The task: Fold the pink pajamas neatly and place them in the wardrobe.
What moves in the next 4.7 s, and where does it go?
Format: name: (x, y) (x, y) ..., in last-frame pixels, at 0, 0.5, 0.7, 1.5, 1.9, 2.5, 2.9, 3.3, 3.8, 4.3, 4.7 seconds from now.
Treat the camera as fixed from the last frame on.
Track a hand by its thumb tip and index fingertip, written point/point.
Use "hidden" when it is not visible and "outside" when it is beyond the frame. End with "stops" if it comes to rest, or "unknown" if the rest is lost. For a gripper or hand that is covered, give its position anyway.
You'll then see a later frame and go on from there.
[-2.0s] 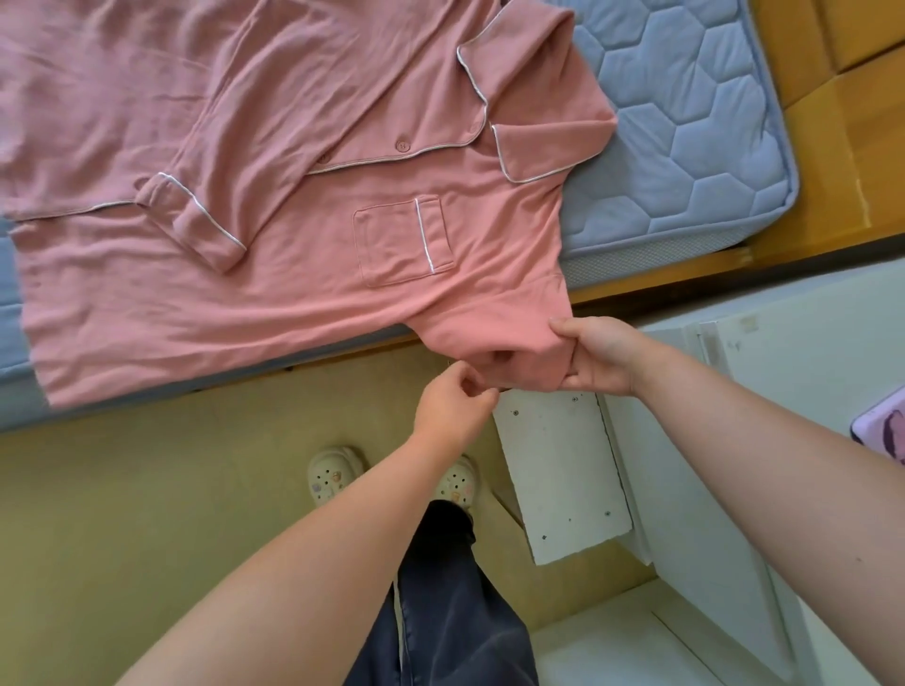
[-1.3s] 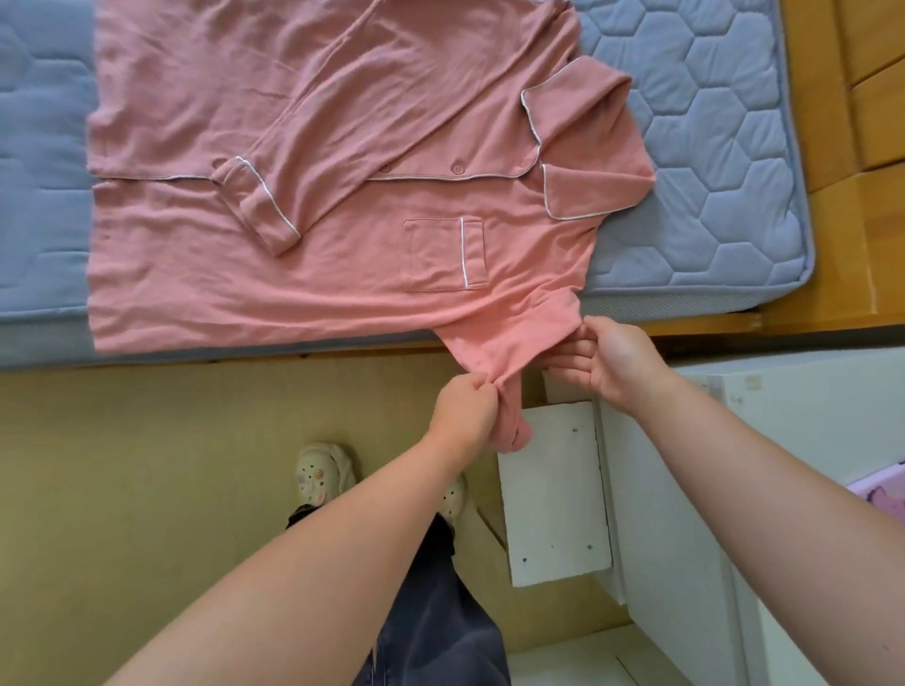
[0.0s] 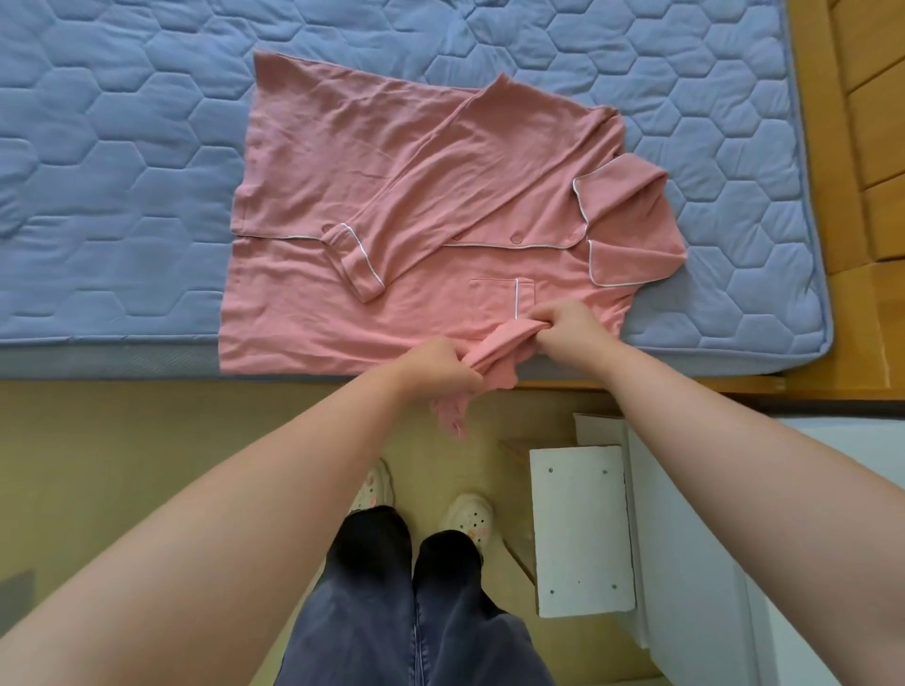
pink pajama shirt: (431, 233) (439, 236) (440, 238) (413, 203) (413, 221) (399, 214) (404, 212) (418, 221) (427, 221) (438, 229) (442, 234)
left hand: (471, 388)/(480, 384) (444, 382)/(455, 377) (441, 375)/(461, 362) (287, 101)/(261, 93) (304, 162)/(288, 170) (290, 160)/(286, 160) (300, 178)/(312, 145) (467, 307)/(445, 326) (487, 326)/(465, 338) (483, 364)/(483, 375) (452, 309)/(440, 300)
right hand: (544, 342)/(520, 346) (513, 362)/(485, 320) (506, 343)/(489, 351) (397, 147)/(396, 155) (366, 170)/(395, 164) (331, 144)/(347, 160) (391, 135)/(400, 136) (536, 260)/(547, 256) (568, 263)/(563, 271) (616, 295)/(611, 306) (595, 330)/(603, 315)

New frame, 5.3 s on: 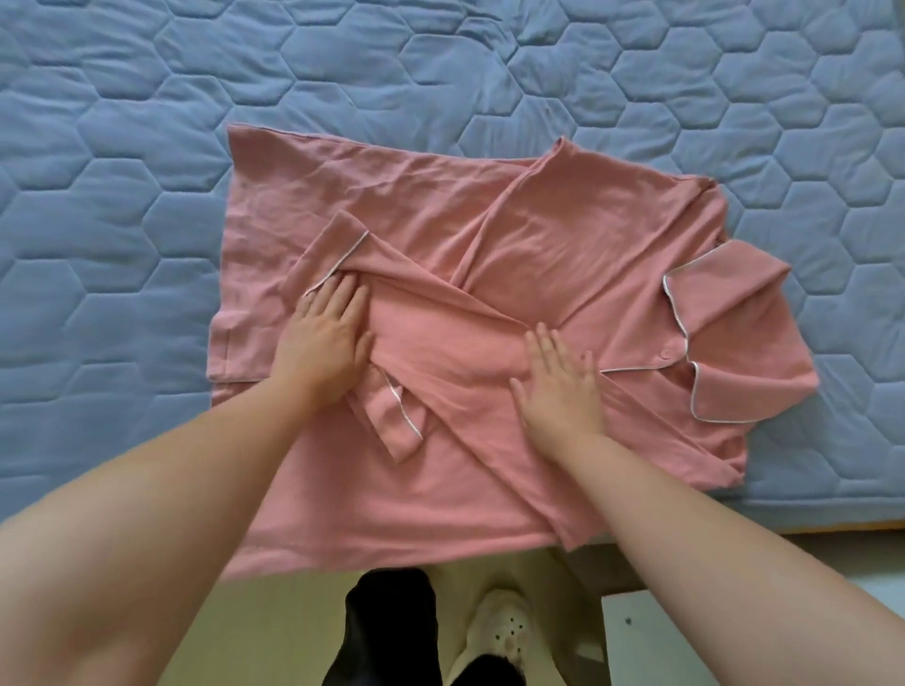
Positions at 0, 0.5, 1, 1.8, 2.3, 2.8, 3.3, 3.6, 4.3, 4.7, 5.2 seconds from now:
pink pajama shirt: (481, 354) (454, 357) (449, 332) (449, 333) (427, 338) (464, 362) (507, 336) (468, 348) (477, 332) (436, 336) (441, 336)
left hand: (372, 323)/(360, 282) (387, 377)/(351, 354) (362, 405)/(345, 389) (359, 374)/(355, 353) (332, 266)/(341, 274) (345, 327)/(324, 283) (512, 340)/(492, 288) (652, 383)/(654, 326) (549, 299)/(563, 296) (554, 321)/(532, 314) (565, 335)/(566, 336)
right hand: (513, 377)/(531, 328) (351, 257)/(374, 237) (495, 357)/(509, 357) (475, 348)/(484, 349) (368, 242)/(346, 231) (402, 309)/(388, 273) (592, 308)/(576, 253) (769, 340)/(821, 348) (655, 331)/(637, 302) (613, 358)/(626, 355) (624, 241)/(616, 221)

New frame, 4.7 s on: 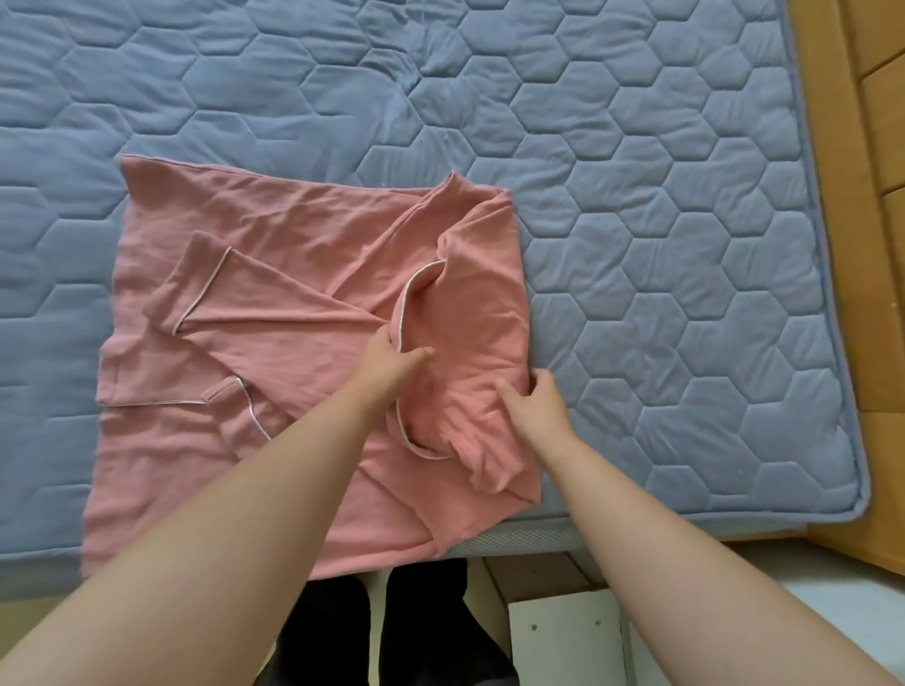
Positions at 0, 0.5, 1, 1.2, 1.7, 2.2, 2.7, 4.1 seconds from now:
pink pajama shirt: (325, 361) (322, 362) (319, 362) (320, 362) (316, 359) (313, 358) (324, 359) (306, 370)
left hand: (436, 347)/(423, 338) (446, 361)/(449, 361) (442, 413)/(447, 431) (445, 410)/(449, 432) (434, 462)/(452, 447) (430, 442)/(406, 446) (451, 415)/(442, 368) (449, 493)/(477, 442)
right hand: (498, 381)/(518, 377) (489, 275)/(490, 254) (449, 285)/(450, 267) (447, 292)/(445, 267) (468, 263)/(456, 267) (435, 266)/(436, 239) (532, 300)/(531, 315) (487, 460)/(510, 434)

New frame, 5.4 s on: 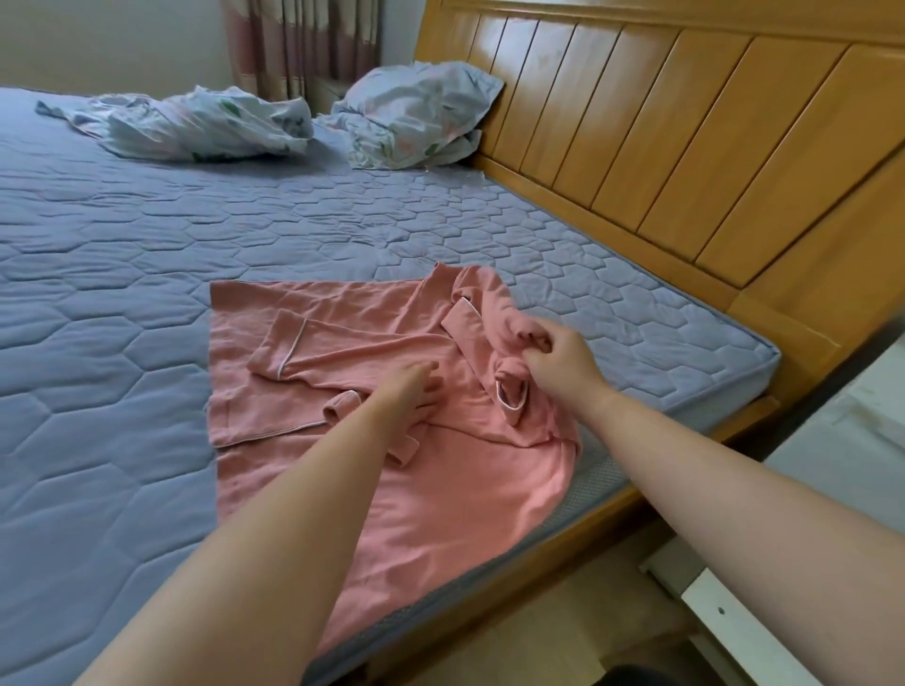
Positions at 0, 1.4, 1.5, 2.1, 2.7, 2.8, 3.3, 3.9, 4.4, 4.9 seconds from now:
pink pajama shirt: (410, 424) (352, 419) (354, 418) (322, 427) (364, 443) (373, 443) (362, 441) (350, 443) (336, 430) (343, 432)
left hand: (436, 367)/(449, 366) (314, 342)/(304, 327) (314, 347)/(311, 324) (211, 372)/(207, 362) (244, 376)/(223, 368) (243, 373)/(216, 352) (237, 366)/(202, 338) (232, 374)/(224, 343) (261, 380)/(216, 385) (316, 417)/(299, 341)
right hand: (523, 347)/(508, 334) (366, 494)/(349, 467) (363, 482)/(349, 456) (280, 495)/(297, 496) (205, 295)/(225, 297) (212, 299)/(248, 302) (233, 264)/(221, 241) (312, 333)/(317, 314) (385, 408)/(421, 395) (398, 435)/(410, 390)

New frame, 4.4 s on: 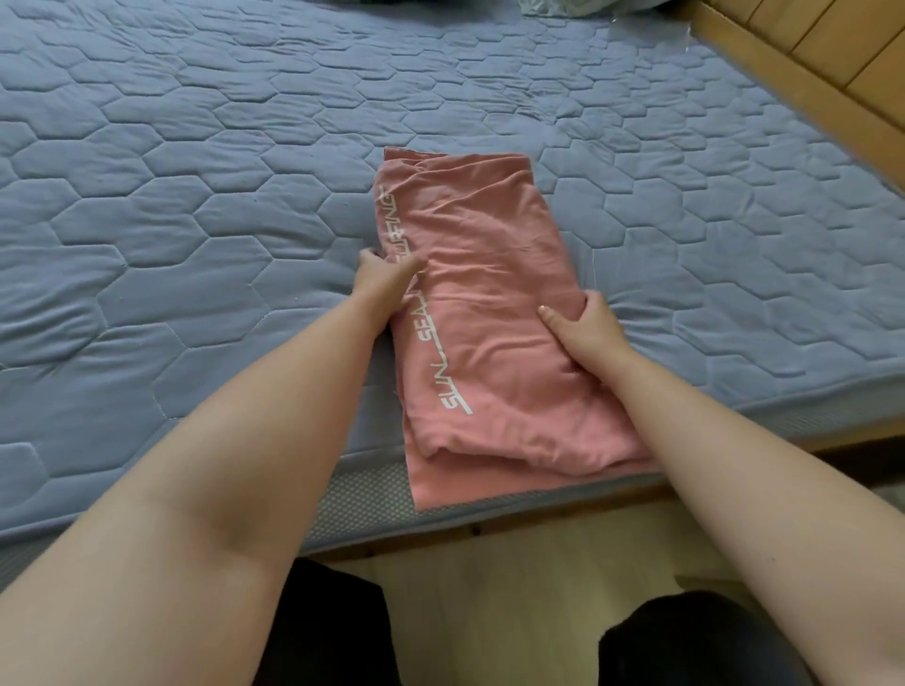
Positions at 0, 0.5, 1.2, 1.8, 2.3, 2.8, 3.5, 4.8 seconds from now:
pink pajama shirt: (488, 318) (502, 323) (503, 326) (504, 339) (508, 338) (504, 327) (496, 319) (525, 323)
left hand: (432, 258)/(387, 254) (482, 304)/(479, 225) (492, 256)/(476, 219) (497, 266)/(486, 219) (493, 264)/(474, 218) (486, 268)/(474, 220) (582, 463)/(568, 379) (514, 430)/(521, 436)
right hand: (540, 307)/(575, 301) (553, 337)/(572, 294) (539, 309)/(552, 324) (514, 171)/(534, 187) (529, 149)/(531, 119) (514, 261)/(509, 232) (601, 433)/(572, 373) (636, 408)/(644, 436)

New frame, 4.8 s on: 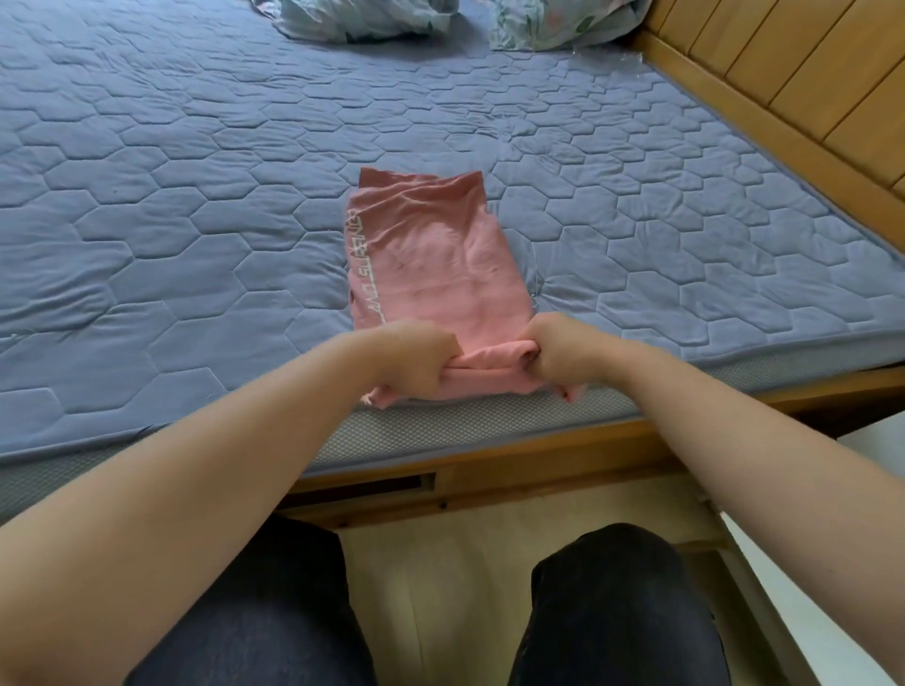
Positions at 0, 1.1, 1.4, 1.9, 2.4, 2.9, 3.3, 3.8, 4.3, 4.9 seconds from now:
pink pajama shirt: (441, 290) (442, 279) (444, 277) (440, 278) (483, 336) (474, 302) (463, 314) (467, 313) (467, 308) outside
left hand: (433, 375)/(442, 383) (449, 313)/(450, 280) (446, 308)/(448, 274) (427, 367)/(446, 303) (417, 349)/(449, 345) (446, 249)/(450, 223) (455, 288)/(459, 262) (453, 285)/(458, 256) (452, 282)/(457, 256) (813, 51)/(756, 4)
right hand: (536, 359)/(537, 379) (479, 296)/(476, 280) (480, 280)/(496, 244) (509, 340)/(466, 296) (576, 343)/(546, 350) (530, 251)/(538, 244) (476, 293)/(477, 267) (510, 287)/(545, 297) (504, 294)/(498, 313) outside

